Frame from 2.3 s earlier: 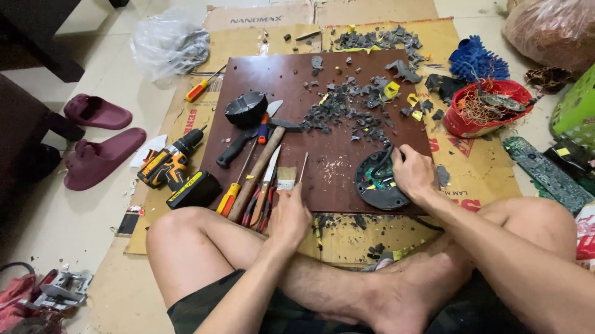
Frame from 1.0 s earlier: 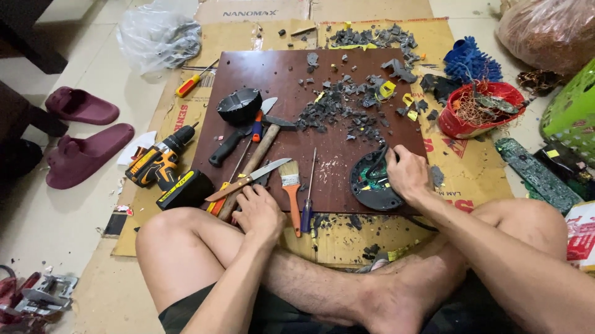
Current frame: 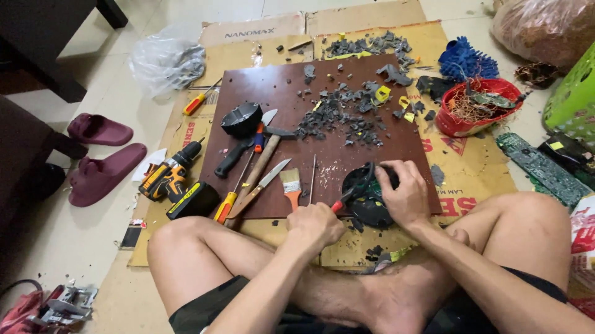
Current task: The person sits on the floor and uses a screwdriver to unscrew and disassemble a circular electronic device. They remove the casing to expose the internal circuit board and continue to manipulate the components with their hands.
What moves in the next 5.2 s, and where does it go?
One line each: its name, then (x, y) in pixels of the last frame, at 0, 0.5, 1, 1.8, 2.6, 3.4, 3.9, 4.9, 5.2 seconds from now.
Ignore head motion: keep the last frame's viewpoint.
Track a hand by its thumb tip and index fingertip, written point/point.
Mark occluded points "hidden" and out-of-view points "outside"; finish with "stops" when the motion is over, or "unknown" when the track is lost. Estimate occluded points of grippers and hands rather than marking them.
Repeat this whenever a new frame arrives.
blue-handled screwdriver: (311, 186) (311, 186) (311, 186) (311, 186) (311, 186) (311, 186) (311, 186) (311, 186) (296, 190)
red and black pliers: (338, 204) (344, 205) (338, 195) (332, 200) (316, 196) (326, 213) (332, 222) (255, 189) (251, 195)
round black device with circuit board: (371, 195) (370, 194) (374, 192) (365, 187) (364, 187) (384, 172) (381, 172) (373, 177) (370, 179)
left hand: (328, 223)/(321, 224) (344, 223)/(336, 229) (330, 198)/(326, 200) (340, 211)/(325, 220) (329, 201)/(316, 182) (339, 218)/(336, 218) (345, 235)/(352, 229) (262, 195)/(254, 186) (311, 228)/(304, 214)
right hand: (378, 171)/(382, 166) (364, 179)/(376, 163) (371, 166)/(379, 163) (360, 165)/(368, 159) (357, 166)/(367, 160) (383, 155)/(388, 143) (400, 165)/(394, 162) (375, 164)/(383, 150) (368, 165)/(371, 151)

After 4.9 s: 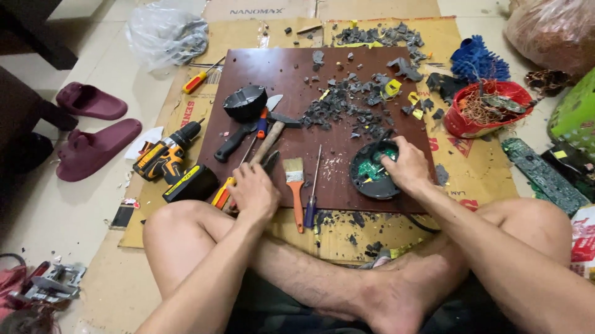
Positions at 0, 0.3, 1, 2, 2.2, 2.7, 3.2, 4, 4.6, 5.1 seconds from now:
blue-handled screwdriver: (313, 188) (311, 182) (351, 184) (351, 182) (364, 189) (357, 175) (338, 176) (309, 176) (326, 178) (341, 180)
round black device with circuit board: (377, 171) (375, 173) (373, 170) (371, 168) (371, 170) (371, 171) (376, 172) (363, 164) (366, 171) (364, 170)
left hand: (264, 183)/(256, 173) (312, 219)/(307, 205) (329, 197)/(329, 200) (335, 206)/(339, 202) (347, 220)/(345, 206) (326, 192)/(332, 192) (359, 177)/(347, 181) (314, 207)/(313, 196) (334, 173)/(329, 179) (329, 207)/(332, 201)
right hand: (381, 158)/(390, 144) (374, 158)/(378, 145) (372, 155)/(377, 141) (369, 153)/(376, 143) (374, 154)/(381, 146) (368, 152)/(377, 145) (369, 153)/(379, 145) (365, 149)/(373, 136) (365, 154)/(374, 147) (362, 154)/(371, 147)

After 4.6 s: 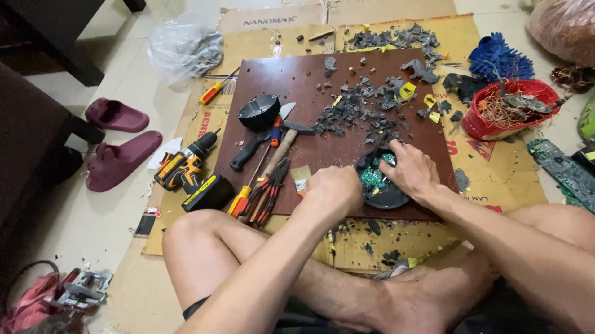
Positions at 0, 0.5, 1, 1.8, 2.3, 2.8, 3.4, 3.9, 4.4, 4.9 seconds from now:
blue-handled screwdriver: (341, 202) (351, 206) (348, 200) (343, 190) (342, 190) (358, 197) (358, 203) (358, 208) (318, 190) (317, 194)
red and black pliers: (268, 190) (268, 190) (268, 190) (268, 190) (268, 190) (268, 190) (268, 190) (268, 190) (268, 190) (273, 178)
left hand: (349, 183)/(344, 188) (345, 218)/(348, 211) (352, 195)/(351, 203) (324, 185)/(334, 185) (320, 186)/(323, 200) (342, 196)/(334, 199) (360, 194)/(359, 197) (353, 219)/(355, 217) (317, 206)/(313, 203) (267, 191)/(260, 178)
right hand: (382, 162)/(392, 155) (379, 162)/(389, 154) (381, 162)/(390, 156) (381, 160)/(394, 152) (372, 162)/(385, 151) (370, 161)/(383, 154) (372, 165)/(381, 155) (385, 156)/(396, 146) (393, 160)/(406, 154) (394, 162)/(407, 158)

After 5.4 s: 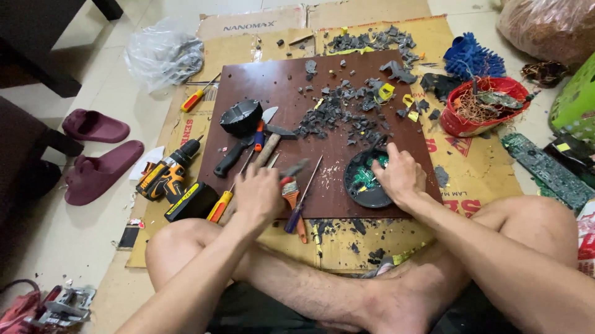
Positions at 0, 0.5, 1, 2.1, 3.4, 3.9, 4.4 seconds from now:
red and black pliers: (282, 181) (321, 181) (333, 186) (344, 218) (305, 235) (301, 223) (264, 179)
left hand: (281, 185)/(274, 180) (321, 183)/(316, 175) (328, 190)/(322, 191) (357, 221)/(352, 222) (311, 233)/(321, 229) (318, 215)/(309, 217) (265, 194)/(254, 182)
right hand: (375, 163)/(387, 159) (375, 164)/(385, 155) (376, 164)/(385, 158) (374, 162)/(384, 136) (496, 81)/(496, 86) (360, 153)/(384, 151) (374, 161)/(383, 157)

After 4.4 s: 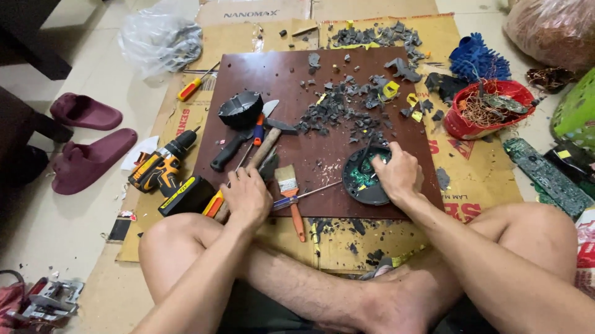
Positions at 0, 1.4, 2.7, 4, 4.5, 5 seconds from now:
blue-handled screwdriver: (305, 195) (324, 207) (342, 210) (334, 203) (336, 210) (340, 219)
red and black pliers: (260, 174) (256, 191) stops
round black device with circuit board: (370, 176) (363, 182) (365, 178) (368, 182) (368, 190) (366, 188)
left hand: (260, 190)/(250, 176) (313, 209)/(320, 211) (338, 235)/(338, 226) (331, 216)/(340, 205) (328, 224)/(339, 223) (331, 231)/(339, 225)
right hand: (374, 159)/(382, 155) (358, 160)/(370, 150) (367, 158)/(376, 150) (373, 162)/(380, 162) (369, 169)/(373, 164) (373, 164)/(381, 159)

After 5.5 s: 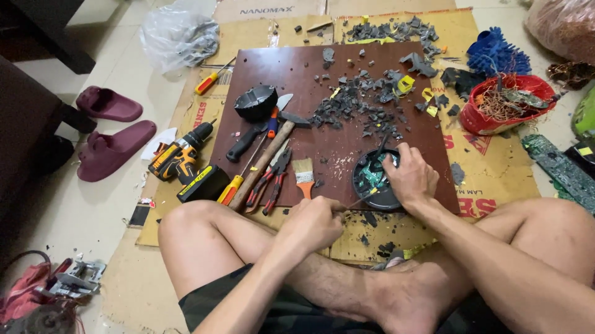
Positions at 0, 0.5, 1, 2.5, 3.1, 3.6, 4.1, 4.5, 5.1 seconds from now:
blue-handled screwdriver: (351, 206) (357, 210) (358, 207) hidden (364, 202) (353, 203) (364, 204) (375, 212) (364, 200)
round black device with circuit board: (381, 180) (379, 178) (376, 179) (381, 181) (382, 181) (381, 186) (389, 182) (394, 183) (394, 185)
left hand: (337, 218)/(345, 216) (342, 223)/(352, 221) (348, 227)/(348, 233) (364, 206)/(364, 212) (353, 218)/(353, 221) (335, 207)/(340, 216) (357, 210)/(356, 204) (370, 222)/(381, 214) (348, 213)/(356, 212)
right hand: (389, 158)/(399, 154) (384, 157)/(395, 153) (384, 160)/(391, 154) (390, 161)/(399, 156) (391, 162)/(400, 154) (385, 159)/(399, 156) (376, 153)/(382, 155) (386, 151)/(394, 153) (400, 155)/(400, 157)

